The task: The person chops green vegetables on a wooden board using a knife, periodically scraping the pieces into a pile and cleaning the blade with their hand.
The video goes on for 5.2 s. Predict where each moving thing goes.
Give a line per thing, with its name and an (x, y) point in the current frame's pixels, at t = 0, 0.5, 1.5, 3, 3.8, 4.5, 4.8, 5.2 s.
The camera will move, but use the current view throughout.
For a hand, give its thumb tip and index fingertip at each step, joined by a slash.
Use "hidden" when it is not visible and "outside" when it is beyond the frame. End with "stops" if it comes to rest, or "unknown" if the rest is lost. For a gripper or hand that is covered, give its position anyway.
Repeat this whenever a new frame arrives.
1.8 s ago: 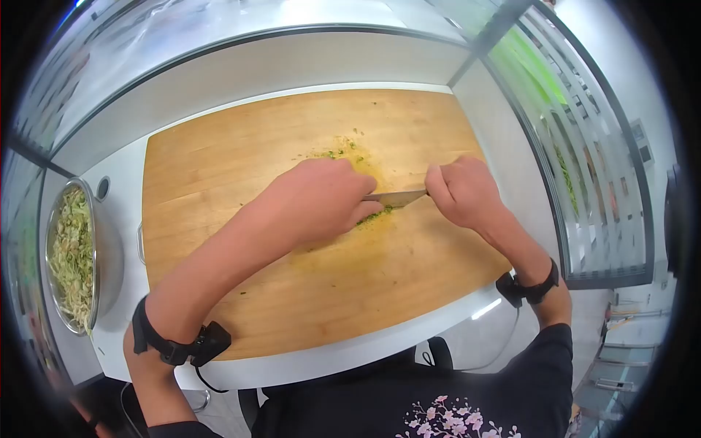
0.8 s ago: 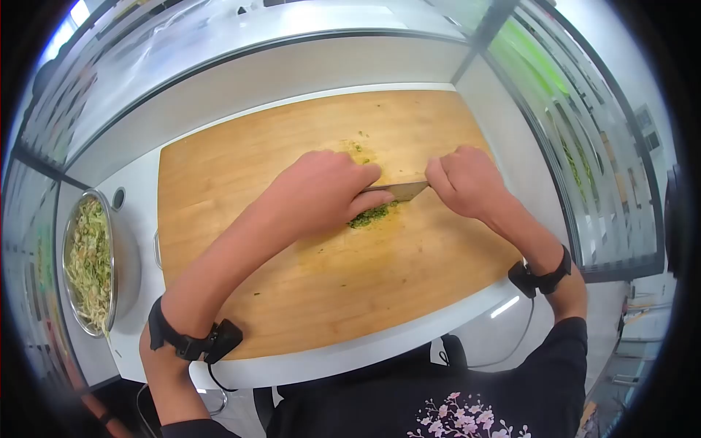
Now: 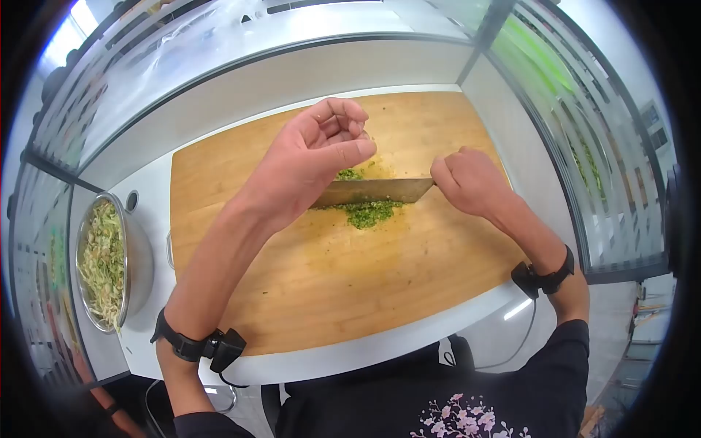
steel kitchen cleaver: (383, 191) (389, 190) (386, 193) (386, 195) (387, 195) (385, 191) (403, 183) (386, 188)
left hand: (372, 153)/(361, 121) (379, 168)/(379, 139) (384, 160)/(375, 156) (376, 153)/(374, 158) (388, 204)/(348, 197) (385, 195)/(350, 205) (396, 183)/(358, 194) (378, 191)/(354, 200)
right hand: (437, 162)/(455, 183) (438, 164)/(456, 182) (437, 165)/(457, 186) (435, 165)/(456, 187) (435, 165)/(457, 186) (429, 158)/(450, 177) (437, 154)/(453, 177) (424, 151)/(447, 172)

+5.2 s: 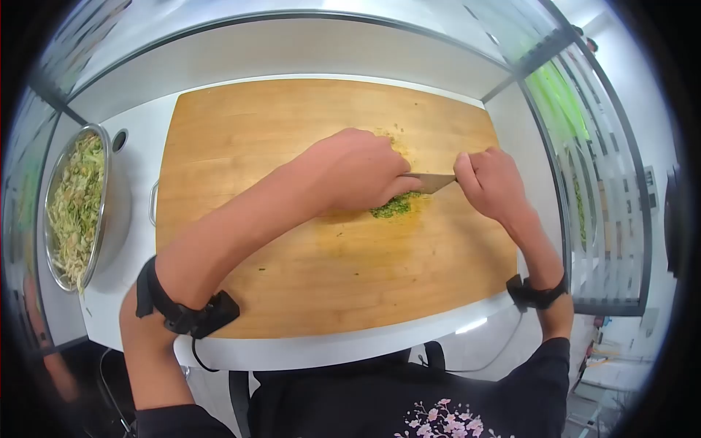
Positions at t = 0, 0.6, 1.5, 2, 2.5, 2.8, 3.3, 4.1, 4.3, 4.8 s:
steel kitchen cleaver: (416, 182) (427, 179) (415, 170) (435, 176) (420, 173) (417, 168) (431, 167) (413, 150) (418, 157) (412, 147)
left hand: (412, 183)/(381, 186) (425, 181)/(387, 181) (404, 175)/(379, 176) (432, 172)/(396, 168) (418, 174)/(386, 172) (412, 170)/(380, 171) (419, 166)/(387, 164) (407, 156)/(377, 160) (415, 155)/(385, 156) (412, 147)/(388, 148)
right hand: (460, 155)/(473, 181) (465, 157)/(470, 181) (470, 145)/(488, 170) (465, 159)/(467, 189) (460, 152)/(469, 175) (462, 143)/(473, 172) (459, 149)/(462, 178) (463, 125)/(475, 152) (456, 133)/(465, 157) (453, 120)/(462, 143)

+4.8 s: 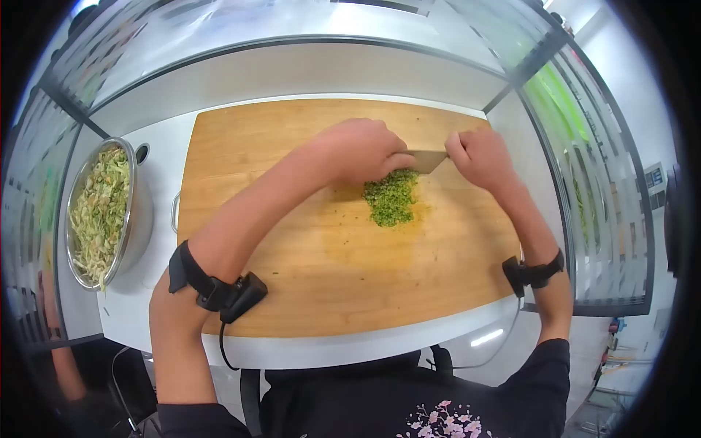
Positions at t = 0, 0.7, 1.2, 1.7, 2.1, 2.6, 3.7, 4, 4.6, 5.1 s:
steel kitchen cleaver: (412, 160) (428, 155) (405, 144) (411, 141) (423, 152) (414, 145) (422, 167) (414, 162) (416, 164) (428, 177)
left hand: (411, 161)/(390, 161) (418, 154)/(394, 148) (403, 145)/(380, 145) (399, 143)/(377, 145) (424, 151)/(396, 143) (398, 151)/(367, 149) (420, 169)/(386, 158) (402, 168)/(365, 159) (408, 170)/(376, 164) (427, 179)/(399, 172)
right hand: (449, 134)/(460, 154) (456, 140)/(461, 163) (445, 120)/(459, 140) (454, 116)/(467, 137) (456, 142)/(458, 159) (457, 118)/(470, 139) (462, 150)/(464, 175) (459, 137)/(476, 167) (463, 137)/(475, 164) (463, 154)/(464, 179)

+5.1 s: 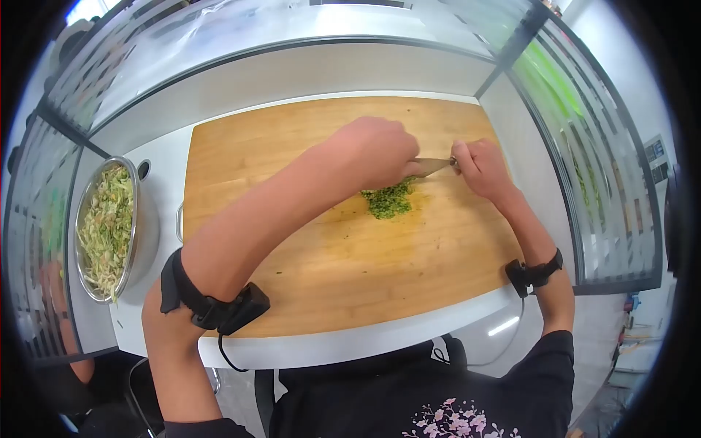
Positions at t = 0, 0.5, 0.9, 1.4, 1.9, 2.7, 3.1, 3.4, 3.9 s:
steel kitchen cleaver: (421, 166) (420, 173) (409, 168) (424, 179) (416, 179) (426, 181) (409, 176) (423, 181) (413, 180)
left hand: (418, 167)/(390, 163) (416, 176)/(388, 169) (400, 175)/(379, 176) (417, 182)/(390, 181) (411, 182)/(384, 177) (418, 182)/(391, 178) (399, 182)/(379, 182) (416, 181)/(389, 175) (406, 182)/(377, 180)
right hand: (454, 140)/(458, 166) (455, 150)/(464, 176) (456, 135)/(471, 159) (457, 151)/(465, 178) (455, 151)/(464, 176) (458, 157)/(463, 182) (453, 143)/(463, 166) (455, 156)/(461, 181) (453, 151)/(462, 174)

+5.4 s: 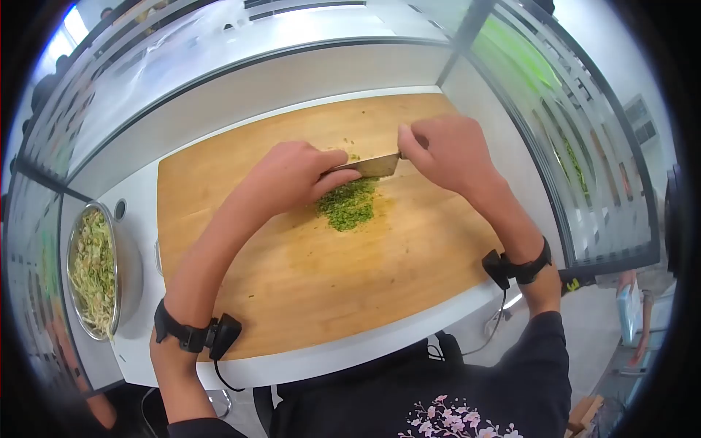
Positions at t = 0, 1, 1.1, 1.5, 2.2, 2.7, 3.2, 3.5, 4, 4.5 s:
steel kitchen cleaver: (366, 168) (371, 159) (365, 157) (373, 156) (360, 153) (368, 160) (370, 164) (358, 173) (374, 179) (373, 187)
left hand: (353, 176)/(327, 178) (364, 162)/(334, 163) (355, 165)/(325, 167) (370, 158)/(337, 157) (355, 157)/(323, 161) (369, 164)/(336, 167) (367, 169)/(333, 169) (353, 181)/(325, 178) (368, 185)/(343, 186) (367, 192)/(338, 190)
right hand: (408, 125)/(426, 148) (410, 126)/(424, 148) (407, 116)/(425, 139) (410, 128)/(421, 151) (403, 111)/(421, 140) (405, 123)/(420, 148) (406, 132)/(418, 152) (404, 129)/(428, 150) (414, 140)/(425, 161) (418, 151)/(430, 172)

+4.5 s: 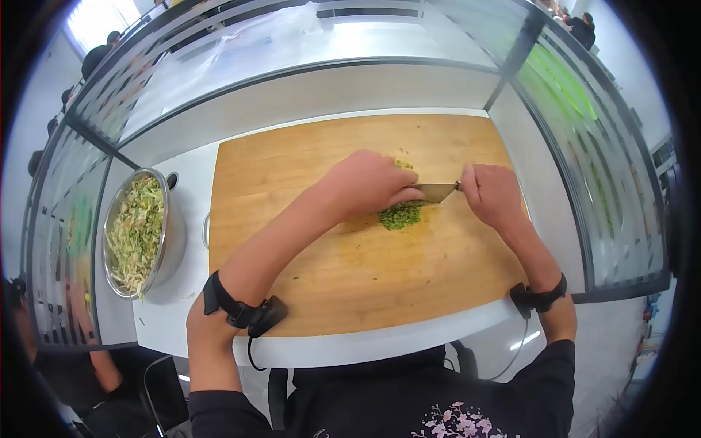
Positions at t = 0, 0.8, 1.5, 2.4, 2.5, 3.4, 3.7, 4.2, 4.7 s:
steel kitchen cleaver: (424, 193) (418, 194) (447, 197) (428, 209) (431, 216) (421, 153) (414, 164) (419, 168) (420, 183)
pile of chopped green vegetables: (401, 210) (401, 210) (401, 210) (401, 210) (401, 210) (401, 210) (395, 195) (394, 205) (392, 205)
left hand: (419, 196)/(393, 191) (411, 198)/(390, 200) (434, 207)/(404, 208) (416, 217)/(389, 210) (425, 205)/(394, 197) outside outside outside outside
right hand: (465, 167)/(473, 187) (458, 157)/(471, 177) (472, 168)/(472, 190) (459, 188)/(474, 205) (458, 201)/(478, 212) (460, 157)/(482, 177) (452, 170)/(475, 186) (458, 174)/(479, 188) (463, 188)/(483, 200)

